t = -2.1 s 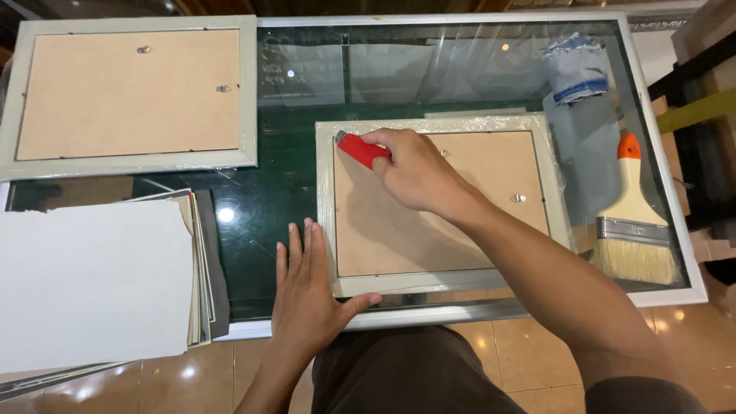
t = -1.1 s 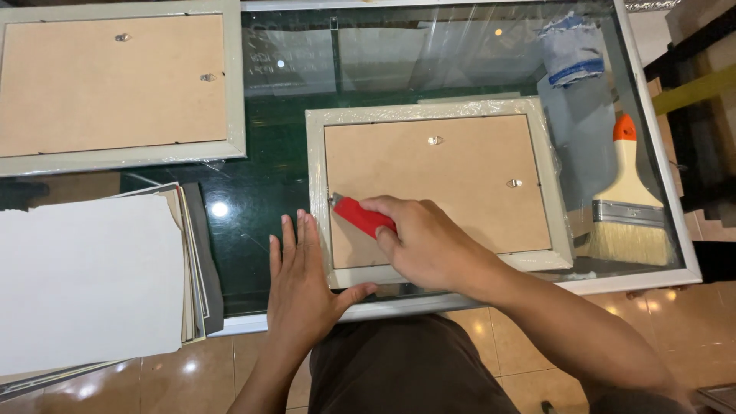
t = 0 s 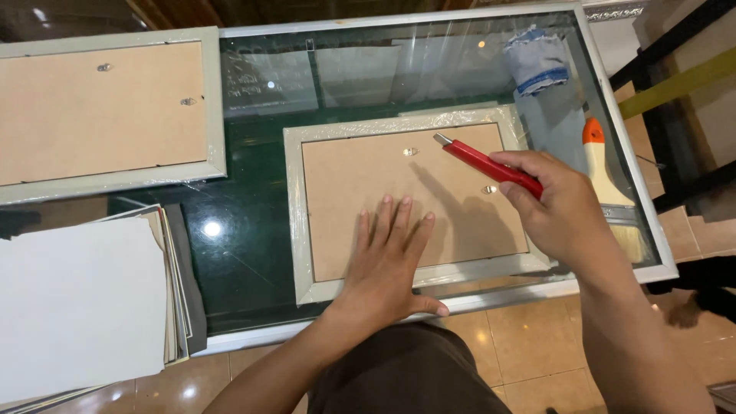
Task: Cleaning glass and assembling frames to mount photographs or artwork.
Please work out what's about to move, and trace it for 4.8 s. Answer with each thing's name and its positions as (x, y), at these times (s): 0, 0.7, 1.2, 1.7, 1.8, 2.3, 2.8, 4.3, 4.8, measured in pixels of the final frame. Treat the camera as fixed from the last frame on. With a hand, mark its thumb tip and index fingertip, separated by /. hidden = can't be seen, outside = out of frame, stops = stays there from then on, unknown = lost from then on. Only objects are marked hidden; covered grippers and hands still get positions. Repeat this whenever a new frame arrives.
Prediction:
red utility knife: (492, 167) (354, 144) (442, 134) (514, 135) (525, 136) (534, 146) (533, 150) (358, 270) (442, 261)
left hand: (449, 314)/(427, 213) (440, 293)/(425, 224) (440, 294)/(425, 224) (440, 296)/(424, 225) (440, 297)/(424, 226) (443, 301)/(422, 215) (415, 260)/(408, 214) (353, 303)/(286, 231) (350, 303)/(289, 227)
right hand: (501, 185)/(494, 156) (357, 150)/(342, 138) (460, 143)/(442, 128) (530, 146)/(514, 129) (541, 147)/(526, 129) (542, 162)/(533, 134) (542, 162)/(536, 135) (381, 280)/(355, 249) (479, 271)/(446, 256)

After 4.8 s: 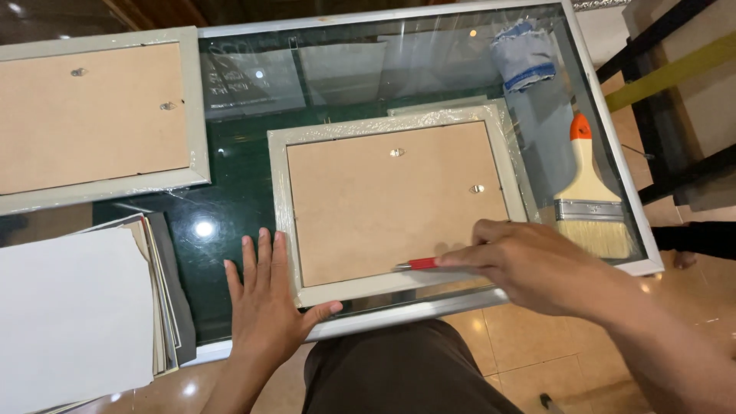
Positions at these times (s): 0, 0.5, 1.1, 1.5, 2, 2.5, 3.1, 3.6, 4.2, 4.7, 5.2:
red utility knife: (431, 263) (479, 245) (450, 261) (544, 178) (526, 167) (492, 264) (318, 174) (393, 267) (510, 194) (323, 143) (499, 121)
right hand: (468, 273)/(435, 259) (520, 259)/(489, 241) (481, 268)/(451, 251) (551, 202)/(544, 175) (532, 179)/(529, 152) (504, 275)/(491, 245) (332, 187)/(318, 164) (427, 277)/(393, 258) (535, 214)/(511, 197) (346, 145)/(321, 138) (526, 126)/(502, 117)

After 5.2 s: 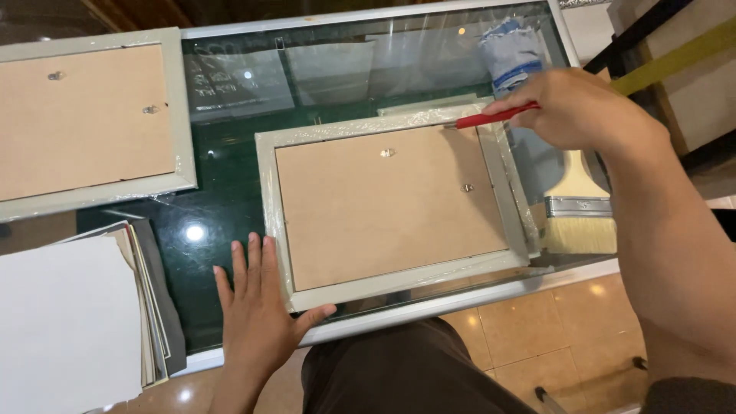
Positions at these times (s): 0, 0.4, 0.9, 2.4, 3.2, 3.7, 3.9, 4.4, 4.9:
red utility knife: (492, 116) (512, 135) (549, 245) (422, 257) (334, 168) (420, 126) (500, 118) (525, 194) (376, 193)
right hand: (519, 120)/(496, 112) (525, 143)/(512, 123) (568, 255)/(565, 239) (453, 265)/(420, 248) (370, 174)/(342, 169) (445, 124)/(417, 122) (529, 120)/(505, 112) (542, 203)/(530, 184) (393, 196)/(381, 179)

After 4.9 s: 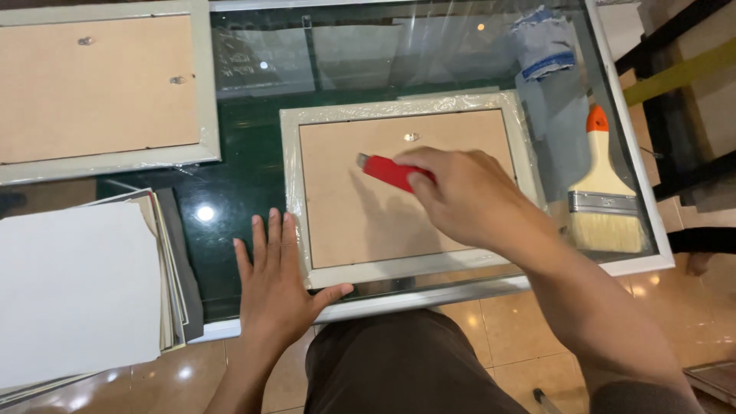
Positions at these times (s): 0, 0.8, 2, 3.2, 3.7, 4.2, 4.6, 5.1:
red utility knife: (397, 174) (310, 265) (557, 130) (546, 123) stops
plastic-wrapped grey picture frame: (408, 187) (408, 187) (408, 187) (392, 136) (391, 136) (393, 136) (398, 148) (413, 160)
brown frame backing board: (408, 187) (408, 187) (408, 187) (392, 136) (391, 136) (393, 136) (398, 148) (414, 160)
left hand: (349, 287)/(283, 214) (352, 285)/(281, 214) (336, 257)/(274, 204) (297, 169)/(259, 133) (291, 170)/(263, 136) (291, 170)/(265, 137) (296, 180)/(271, 144) (333, 111)/(330, 95)
right hand: (415, 177)/(403, 159) (364, 267)/(344, 256) (558, 172)/(548, 137) (494, 135)/(501, 106) (500, 135)/(501, 108) (502, 136)/(503, 109) (507, 146)/(509, 119) (473, 101)/(474, 92)

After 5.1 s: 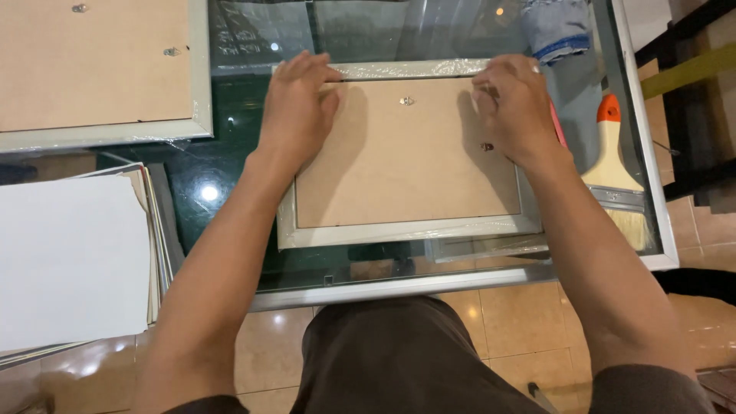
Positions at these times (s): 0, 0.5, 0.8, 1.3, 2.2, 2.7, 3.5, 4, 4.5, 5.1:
plastic-wrapped grey picture frame: (408, 152) (405, 158) (401, 166) stops
left hand: (334, 99)/(332, 82) (344, 90)/(336, 87) (341, 89)/(332, 82) (296, 171)/(287, 160) (338, 250)/(337, 245) (321, 214)/(312, 211) (313, 145)/(306, 138) (345, 101)/(340, 100) (302, 172)/(295, 162) (321, 209)/(315, 203)
right hand: (479, 95)/(481, 86) (459, 85)/(461, 81) (467, 85)/(470, 76) (511, 152)/(521, 145) (476, 234)/(480, 233) (498, 199)/(504, 195) (499, 127)/(506, 115) (461, 98)/(463, 95) (505, 152)/(512, 141) (498, 187)/(505, 177)

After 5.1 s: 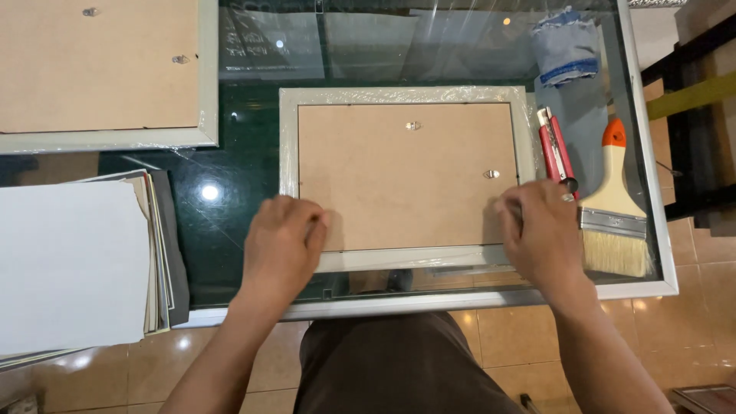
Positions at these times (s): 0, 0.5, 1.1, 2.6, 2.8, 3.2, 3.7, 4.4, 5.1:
brown frame backing board: (407, 176) (407, 176) (407, 176) (407, 176) (407, 176) (406, 181) (415, 188) (462, 50) (417, 15)
left hand: (324, 221)/(317, 214) (354, 261)/(347, 255) (351, 112)/(350, 106) (301, 186)/(287, 187) (300, 187)/(287, 189) (299, 188)/(286, 191) (298, 187)/(285, 187) (265, 62)/(236, 61) (302, 62)/(288, 49)
right hand: (502, 205)/(509, 196) (472, 242)/(484, 247) (470, 110)/(471, 104) (480, 178)/(489, 176) (482, 180)/(491, 174) (501, 165)/(516, 146) (499, 177)/(503, 136) (586, 59)/(609, 38) (501, 48)/(512, 38)

